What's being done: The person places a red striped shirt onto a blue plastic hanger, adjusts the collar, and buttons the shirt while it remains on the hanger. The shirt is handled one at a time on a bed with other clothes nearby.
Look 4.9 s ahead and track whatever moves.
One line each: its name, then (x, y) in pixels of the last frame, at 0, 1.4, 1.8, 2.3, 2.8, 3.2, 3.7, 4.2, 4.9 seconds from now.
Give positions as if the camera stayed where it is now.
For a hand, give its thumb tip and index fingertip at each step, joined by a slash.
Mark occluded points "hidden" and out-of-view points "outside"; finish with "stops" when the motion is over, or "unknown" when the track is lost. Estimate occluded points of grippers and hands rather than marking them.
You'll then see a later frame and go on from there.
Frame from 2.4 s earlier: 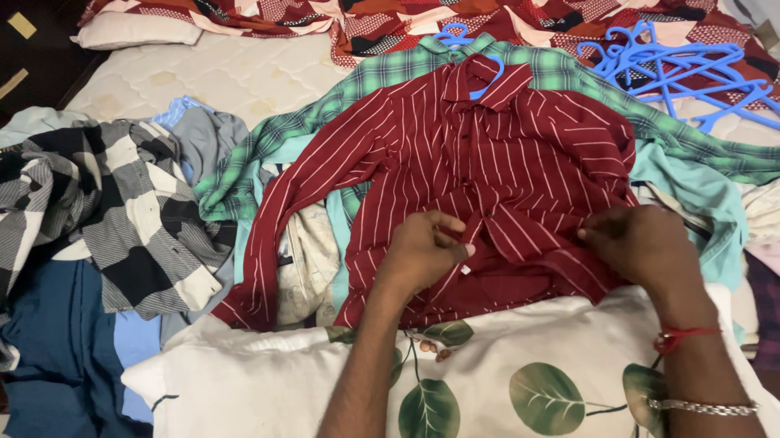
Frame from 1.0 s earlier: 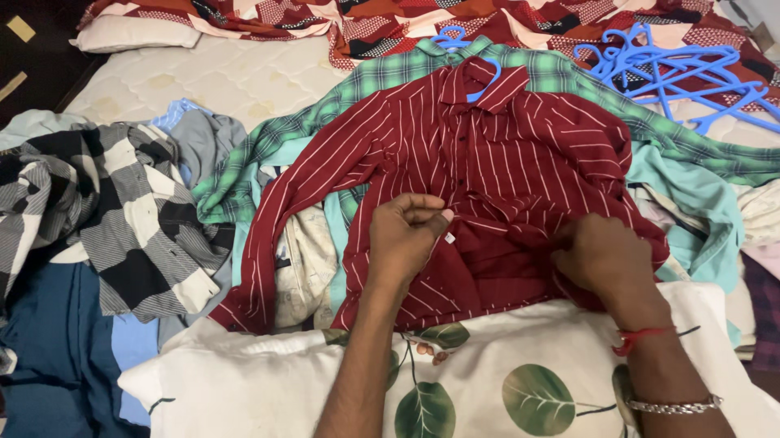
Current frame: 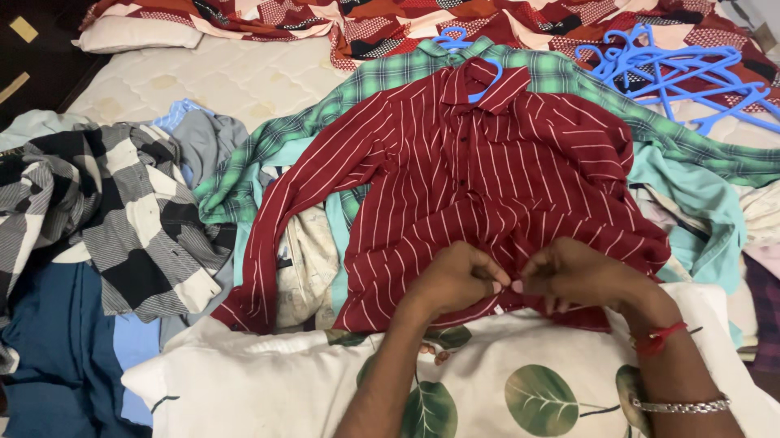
left hand: (499, 288)/(504, 282) (484, 240)/(475, 234) (485, 239)/(476, 235) (482, 237)/(473, 231) (481, 239)/(477, 229) (479, 238)/(485, 221) (494, 245)/(479, 224) (485, 239)/(472, 222) (486, 240)/(476, 224)
right hand: (516, 288)/(523, 294) (500, 246)/(498, 242) (495, 249)/(493, 244) (504, 253)/(492, 244) (494, 249)/(491, 247) (497, 248)/(501, 248) stops

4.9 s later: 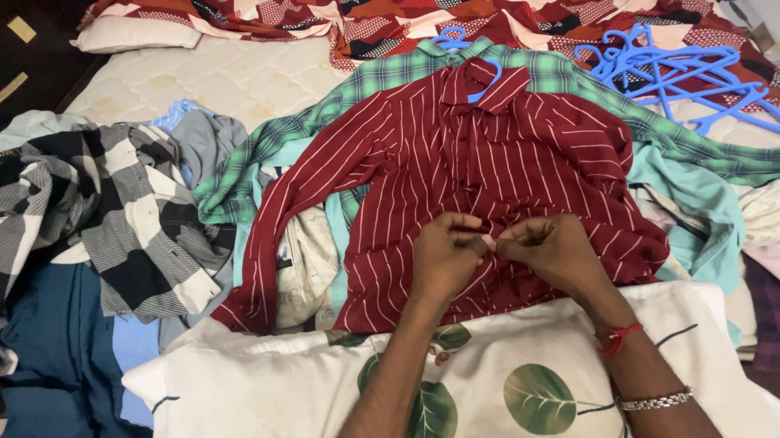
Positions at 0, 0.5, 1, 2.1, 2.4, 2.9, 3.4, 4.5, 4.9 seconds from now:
left hand: (486, 240)/(476, 224) (478, 240)/(470, 232) (478, 244)/(469, 250) (481, 213)/(474, 219) (518, 234)/(499, 203) (482, 228)/(487, 213) (391, 226)/(408, 210) (301, 190)/(298, 176) (311, 197)/(302, 166)
right hand: (499, 247)/(502, 246) (489, 257)/(487, 244) (488, 265)/(490, 250) (497, 247)/(496, 210) (507, 235)/(504, 201) (549, 198)/(541, 199) (632, 189)/(635, 175) (697, 195)/(690, 189) (744, 193)/(740, 191)

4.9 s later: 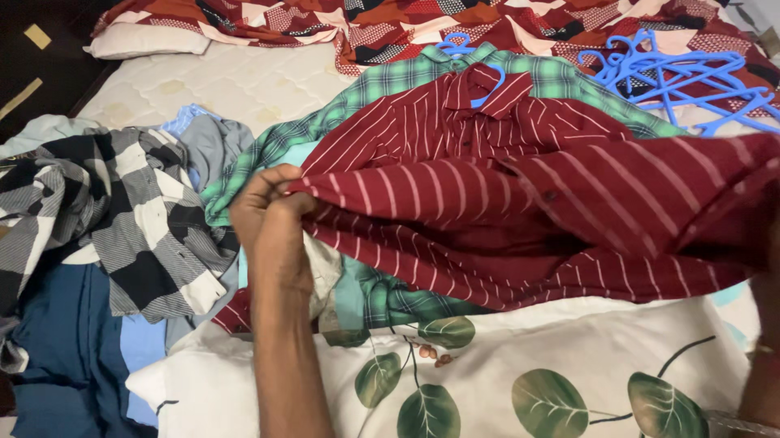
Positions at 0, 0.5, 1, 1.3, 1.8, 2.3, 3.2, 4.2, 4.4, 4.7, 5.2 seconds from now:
red striped shirt: (484, 189) (480, 196) (482, 194) (482, 188) (483, 189) (480, 189) (478, 195) (476, 195) (476, 197) (475, 157) (482, 186)
left hand: (308, 199)/(300, 168) (264, 206)/(265, 164) (262, 188)/(254, 185) (249, 194)/(225, 173) (250, 207)/(242, 182) (286, 196)/(288, 187) (253, 285)/(280, 226) (246, 266)/(241, 250) (291, 209)/(316, 201) (225, 170)/(225, 151) (316, 235)/(328, 205)
right hand: (740, 194)/(737, 192) (718, 236)/(731, 208) (727, 224)/(736, 205) (742, 213)/(744, 200) (755, 196)/(742, 184) (766, 206)/(760, 190) (768, 212)/(758, 198) (743, 216)/(731, 204) (736, 202)/(721, 190) (759, 181)/(743, 168) (695, 224)/(691, 211)

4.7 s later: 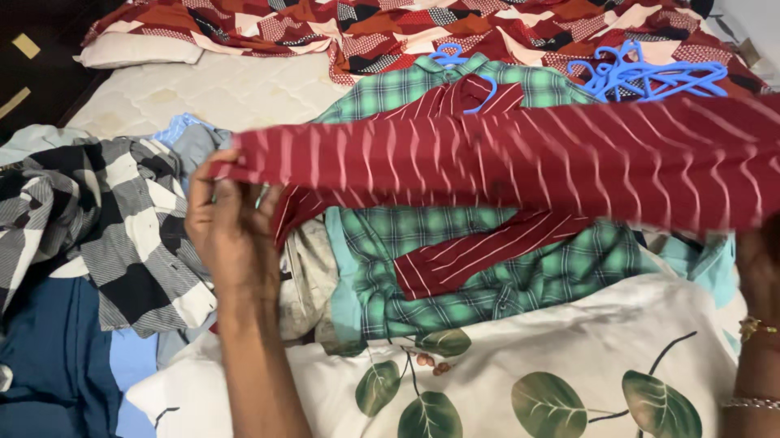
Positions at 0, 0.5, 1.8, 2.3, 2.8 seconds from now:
red striped shirt: (475, 164) (480, 192) stops
left hand: (228, 176)/(228, 157) (316, 240)/(328, 210) (334, 236)/(347, 219) (366, 290)/(375, 279) (337, 214)/(332, 233)
right hand: (749, 189)/(733, 177) (687, 231)/(683, 219) (668, 217)/(678, 197) (661, 222)/(671, 207) (657, 226)/(666, 210)

